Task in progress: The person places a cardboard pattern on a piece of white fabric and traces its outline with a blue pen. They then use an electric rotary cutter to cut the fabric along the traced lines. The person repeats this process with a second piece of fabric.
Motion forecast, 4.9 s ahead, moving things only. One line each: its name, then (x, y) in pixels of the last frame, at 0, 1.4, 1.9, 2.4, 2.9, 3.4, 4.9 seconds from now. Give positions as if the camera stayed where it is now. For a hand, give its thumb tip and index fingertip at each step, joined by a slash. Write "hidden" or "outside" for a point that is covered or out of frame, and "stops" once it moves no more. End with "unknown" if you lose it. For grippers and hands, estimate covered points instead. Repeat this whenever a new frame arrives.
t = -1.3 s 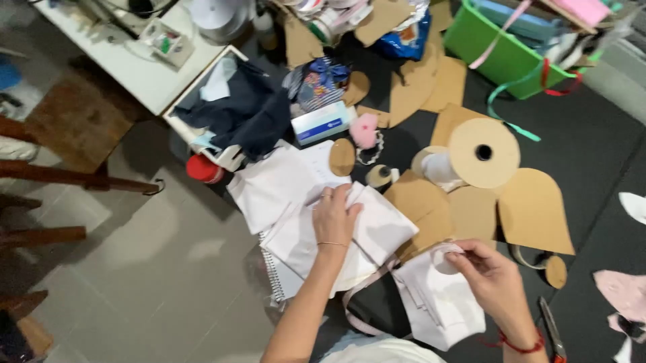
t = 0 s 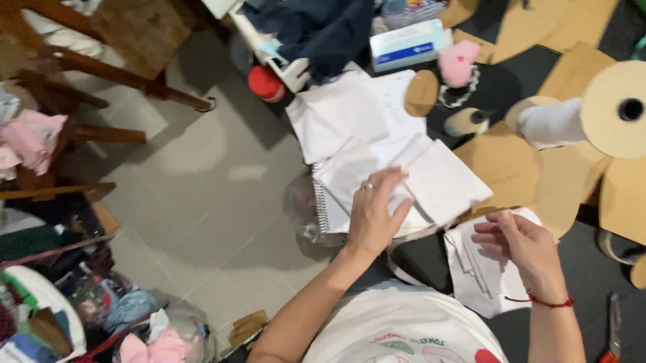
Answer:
folded white fabric piece: (444, 182) (566, 220) (378, 191) (378, 186) (364, 183) (395, 58) (400, 73)
folded white fabric piece: (348, 173) (428, 227) (339, 175) (347, 170) (355, 177) (399, 49) hidden
left hand: (408, 201)/(405, 177) (396, 236)/(401, 234) (319, 209)/(317, 194) (397, 244)/(393, 204) (359, 205)/(349, 177) (402, 105)/(415, 70) outside
right hand: (502, 211)/(485, 220) (590, 246)/(593, 222) (397, 213)/(395, 220) (403, 216)/(399, 215) (417, 232)/(397, 217) (506, 266)/(500, 254) outside

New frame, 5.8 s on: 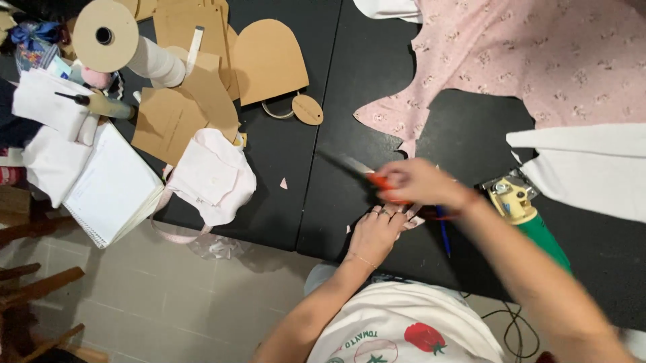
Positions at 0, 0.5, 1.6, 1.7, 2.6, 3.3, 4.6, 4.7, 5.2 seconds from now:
orange-handled scissors: (369, 175) (450, 161) (353, 191) (342, 193) (385, 186) (323, 200) (296, 186) stops
white and pink fabric scrap strip: (409, 216) (398, 214) (165, 262) (159, 249) hidden hidden hidden hidden hidden
small pink fabric scraps: (439, 187) (439, 187) hidden hidden hidden (180, 260) hidden hidden hidden
small oval cardboard pattern: (308, 110) (308, 110) (308, 110) (308, 110) (308, 110) (308, 110) (202, 123) (121, 139) (115, 126)
left hand: (407, 224)/(399, 221) (398, 231)/(394, 226) (167, 267)/(167, 268) (161, 254)/(162, 255) (343, 221)/(335, 219) (189, 262)/(187, 260) (184, 124)/(182, 122) (110, 136)/(113, 147) (191, 157)/(169, 142)
right hand: (380, 197)/(378, 181) (447, 179)/(452, 180) (357, 220)/(358, 199) (349, 220)/(348, 199) (383, 210)/(391, 190) (338, 222)/(328, 204) (313, 200)/(312, 183) (324, 198)/(323, 182) (433, 209)/(454, 187)

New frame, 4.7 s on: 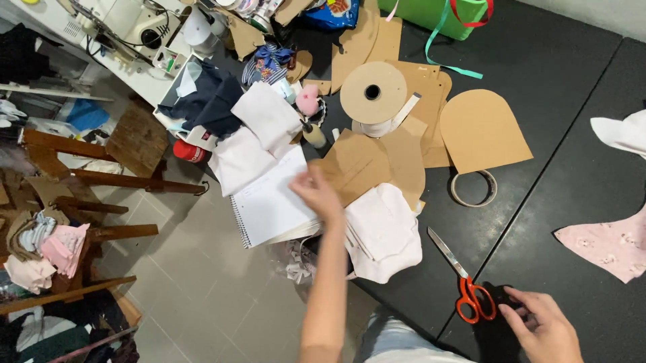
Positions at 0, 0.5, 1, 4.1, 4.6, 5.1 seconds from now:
small oval cardboard pattern: (319, 169) (305, 150) stops
pink floral fabric: (606, 245) (606, 245) outside outside outside outside
left hand: (317, 167)/(309, 174) (393, 217)/(384, 199) outside/(637, 204) outside (642, 226)/(623, 210) (608, 254)/(620, 262)
right hand: (506, 308)/(506, 288) outside outside unknown

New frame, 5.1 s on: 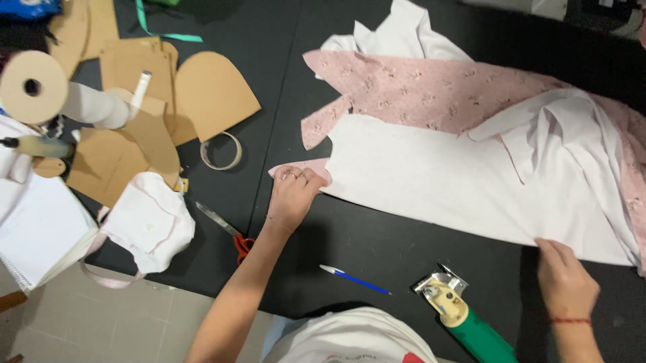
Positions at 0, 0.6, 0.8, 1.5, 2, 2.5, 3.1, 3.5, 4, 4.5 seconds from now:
blue pen: (355, 279) (355, 279) (355, 279) (338, 276) (350, 253) (396, 263) (484, 196) (478, 184) (487, 180) (488, 181)
pink floral fabric: (434, 93) (421, 114) (421, 114) (421, 114) (421, 114) (421, 114) (421, 114) (421, 114) (421, 117) (417, 118)
large white fabric: (454, 182) (518, 215) stops
flask-shaped cardboard pattern: (151, 139) (151, 139) (151, 139) (151, 139) (157, 138) (269, 171) (406, 195) (402, 194) stops
left hand: (314, 181)/(322, 184) (356, 237)/(334, 218) (410, 206)/(422, 189) (265, 204)/(270, 189) (188, 179)/(175, 169) (267, 228)/(276, 228) (402, 246)/(411, 248) (345, 202)/(344, 183) (323, 151)/(306, 136) (344, 155)/(342, 154)
right hand: (554, 249)/(540, 238) (518, 260)/(525, 257) (437, 200)/(441, 182) (362, 288)/(369, 274) (364, 266)/(372, 261) (403, 228)/(389, 246) (467, 200)/(474, 206) (465, 191)/(471, 194) (465, 183)/(473, 181) (465, 183)/(474, 181)

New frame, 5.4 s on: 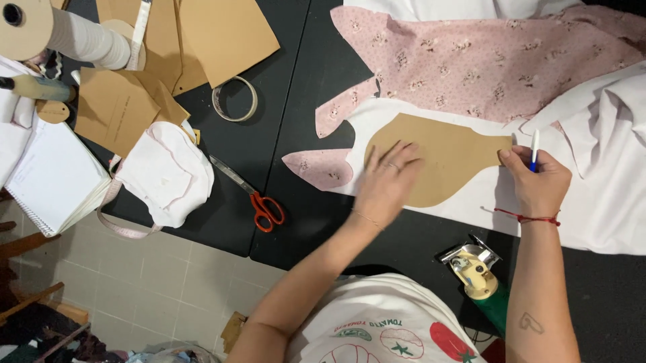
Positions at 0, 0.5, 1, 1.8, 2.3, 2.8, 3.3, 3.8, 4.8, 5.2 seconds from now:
blue pen: (534, 153) (558, 173) (398, 143) (455, 103) (518, 130) (539, 148) (546, 175) (534, 206) (415, 212) (406, 182)
left hand: (406, 174)/(419, 156) (430, 192)/(433, 154) (425, 197)/(430, 173) (429, 193)/(440, 163) (431, 192)/(443, 163) (461, 173)/(476, 157) (482, 166)/(500, 159) (477, 166)/(498, 159) (379, 171)/(387, 178) (368, 152)/(381, 151)
right hand: (504, 152)/(514, 148) (581, 151)/(552, 149) (379, 160)/(377, 152) (434, 107)/(435, 101) (496, 127)/(500, 124) (521, 140)/(525, 137) (544, 158)/(547, 158) (530, 191)/(534, 187) (398, 208)/(398, 203) (388, 180)/(385, 173)

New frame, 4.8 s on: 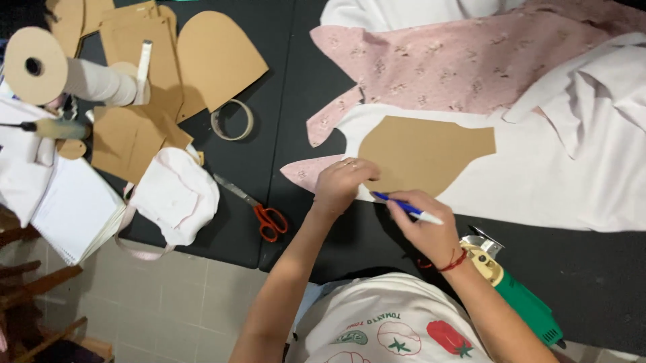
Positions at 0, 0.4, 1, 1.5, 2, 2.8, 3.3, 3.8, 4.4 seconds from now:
blue pen: (407, 207) (396, 180) (513, 199) (520, 250) (520, 250) (520, 250) (520, 250) (520, 250) hidden
green electric rotary cutter: (505, 287) (505, 287) (505, 287) (505, 287) (482, 314) (405, 245) (437, 218) (459, 182) (503, 210)
flask-shaped cardboard pattern: (419, 153) (419, 153) (419, 153) (421, 161) (279, 129) (277, 123) stops
left hand: (371, 172)/(379, 178) (359, 156)/(371, 154) (370, 159)/(367, 137) (371, 152)/(367, 141) (257, 165)/(243, 148) (394, 206)/(409, 198) (395, 202)/(411, 194) (397, 197)/(410, 190) (398, 194)/(409, 193)
right hand: (390, 204)/(388, 199) (378, 178)/(375, 173) (495, 200)/(493, 200) (506, 289)/(523, 277) (468, 316)/(479, 299) (388, 223)/(411, 247) (419, 196)/(437, 219) (441, 159)/(453, 190) (487, 206)/(499, 209)

